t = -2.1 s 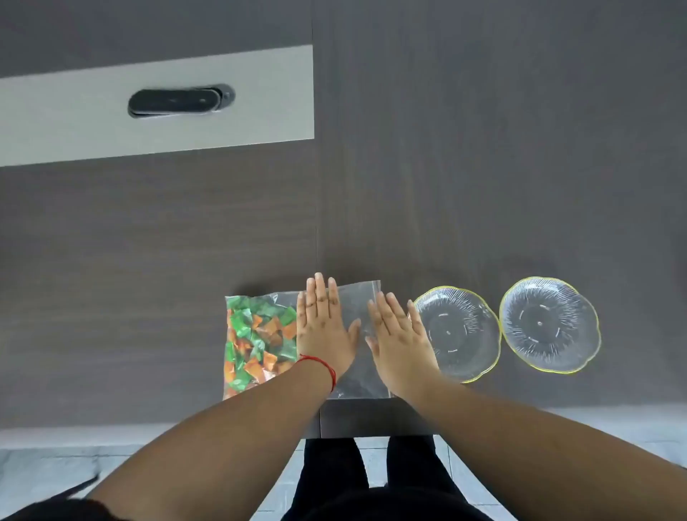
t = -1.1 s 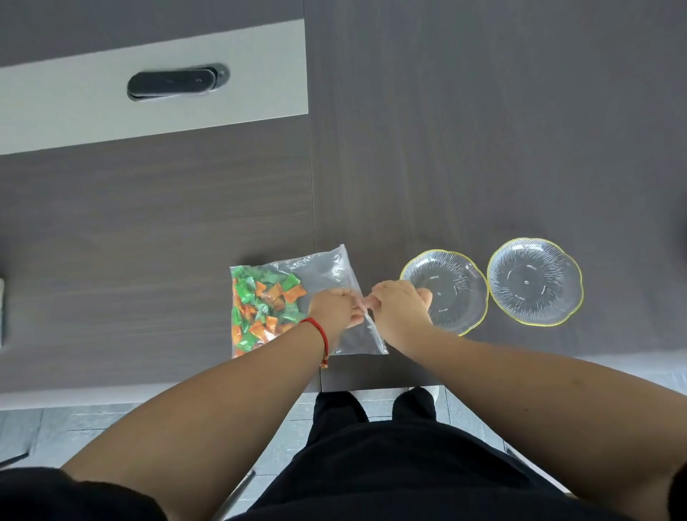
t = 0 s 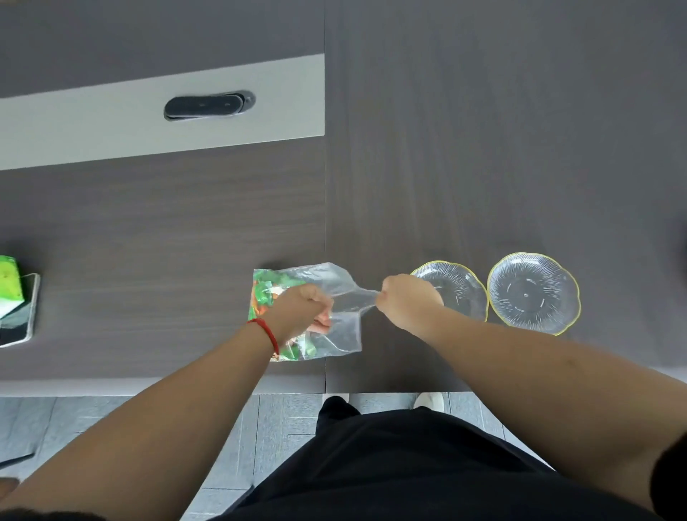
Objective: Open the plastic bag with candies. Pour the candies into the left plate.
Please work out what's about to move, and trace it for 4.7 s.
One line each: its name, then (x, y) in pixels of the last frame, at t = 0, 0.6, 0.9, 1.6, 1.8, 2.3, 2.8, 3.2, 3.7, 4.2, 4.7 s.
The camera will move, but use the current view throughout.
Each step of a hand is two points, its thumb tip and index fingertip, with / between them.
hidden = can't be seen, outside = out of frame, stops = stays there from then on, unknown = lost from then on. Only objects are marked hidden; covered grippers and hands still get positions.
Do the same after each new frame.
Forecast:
clear plastic zip bag: (313, 309) (318, 302) (317, 290) (362, 267) (408, 243) (428, 272) (352, 309) (357, 302) (356, 298) (359, 290) (353, 290)
left hand: (325, 304)/(326, 310) (295, 265)/(294, 268) (311, 247)/(306, 252) (364, 329)/(345, 308) (345, 323)/(346, 318) (302, 267)/(322, 271) (240, 292)/(254, 299) (250, 288)/(263, 295) (254, 258)/(273, 256) (253, 249)/(277, 237) (251, 250)/(266, 246)
right hand: (386, 292)/(390, 300) (421, 290)/(416, 286) (338, 327)/(344, 284) (337, 222)/(352, 248) (417, 181)/(418, 212) (518, 240)/(513, 256) (441, 286)/(441, 298) (441, 299)/(434, 305) (438, 295)/(435, 299) (440, 294)/(436, 300) (437, 295)/(432, 294)

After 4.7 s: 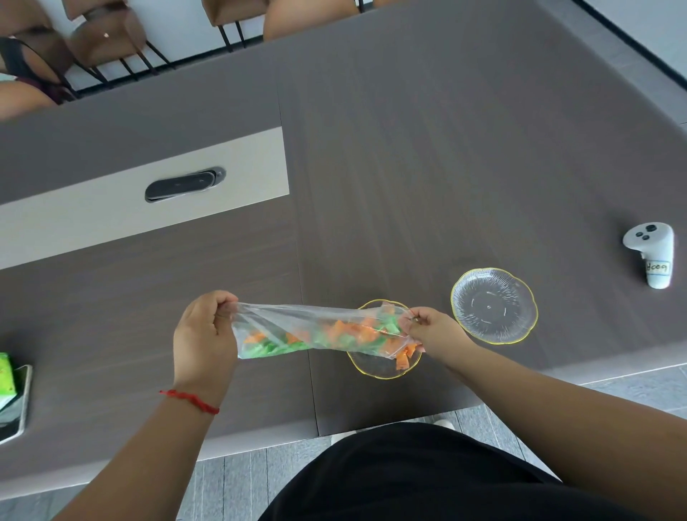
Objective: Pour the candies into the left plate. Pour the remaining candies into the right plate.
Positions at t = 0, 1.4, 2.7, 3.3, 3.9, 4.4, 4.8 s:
clear plastic zip bag: (322, 329) (291, 336) (415, 270) (473, 267) (477, 258) (487, 253) (499, 250)
left hand: (220, 308)/(234, 302) (175, 328)/(186, 319) (314, 228)/(327, 231) (417, 194)/(425, 200) (450, 171)/(457, 183) (475, 158)/(479, 174) (511, 150)/(513, 165)
right hand: (400, 321)/(397, 321) (381, 317)/(381, 327) (524, 265)/(519, 272) (567, 300)/(559, 306) (561, 305)/(553, 309) (554, 299)/(552, 303) (563, 295)/(560, 303)

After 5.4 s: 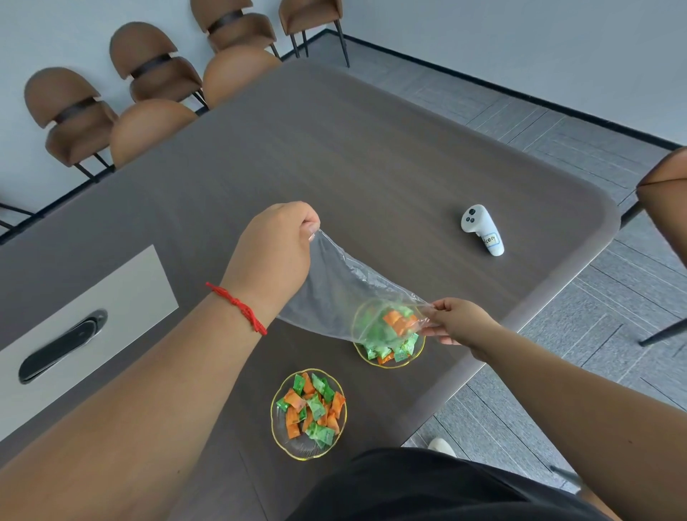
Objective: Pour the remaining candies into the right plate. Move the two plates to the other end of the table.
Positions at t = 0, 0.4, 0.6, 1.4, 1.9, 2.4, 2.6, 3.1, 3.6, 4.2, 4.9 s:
clear plastic zip bag: (349, 298) (353, 293) (340, 300) (267, 274) (288, 322) stops
gold-rimmed glass plate: (308, 415) (308, 415) (308, 415) (308, 415) (308, 415) (308, 415) (310, 412) (309, 407) (262, 417) (85, 424) (10, 356)
gold-rimmed glass plate: (389, 333) (389, 333) (389, 333) (389, 333) (389, 333) (389, 333) (389, 331) (378, 343) (334, 344) (175, 339) (121, 277)
left hand: (289, 229)/(300, 240) (288, 230)/(299, 237) (264, 239)/(278, 246) (172, 337)/(180, 333) (250, 394)/(258, 390) (257, 406)/(261, 409) (272, 420)/(279, 439) (283, 435)/(293, 443) (235, 449)/(246, 449) (58, 456)/(82, 458) outside/(16, 385)
right hand: (423, 307)/(423, 314) (431, 300)/(428, 306) (425, 298)/(423, 303) (318, 251)/(318, 247) (339, 302)/(338, 298) (347, 306)/(358, 304) (365, 304)/(380, 301) (397, 318)/(402, 326) (365, 326)/(363, 338) (212, 300)/(224, 315) (158, 258)/(164, 267)

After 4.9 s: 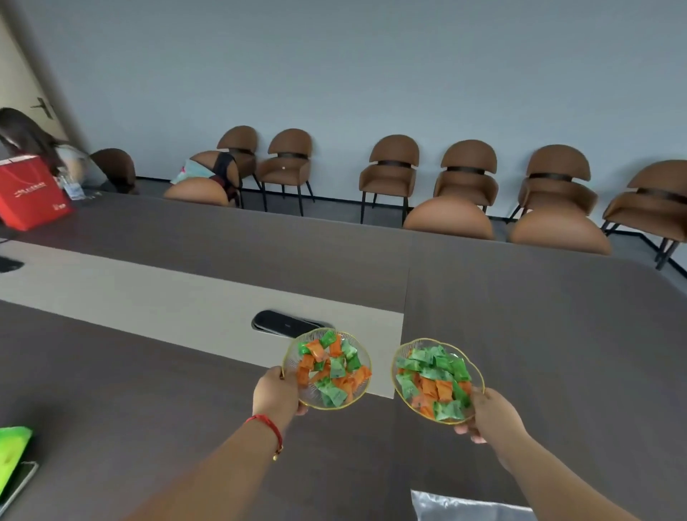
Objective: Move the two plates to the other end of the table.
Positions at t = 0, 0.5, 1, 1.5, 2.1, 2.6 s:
gold-rimmed glass plate: (326, 368) (348, 345) (357, 338) stops
gold-rimmed glass plate: (438, 381) (433, 358) (418, 353) (417, 350) (410, 344) (410, 345)
left hand: (288, 371)/(298, 380) (322, 345)/(326, 354) (334, 335)/(337, 341) (336, 334)/(336, 344) (337, 335)/(338, 344) (335, 328)/(331, 337)
right hand: (473, 391)/(462, 397) (459, 367)/(453, 374) (443, 360)/(435, 365) (440, 356)/(434, 367) (434, 342)/(427, 367) (438, 342)/(431, 368)

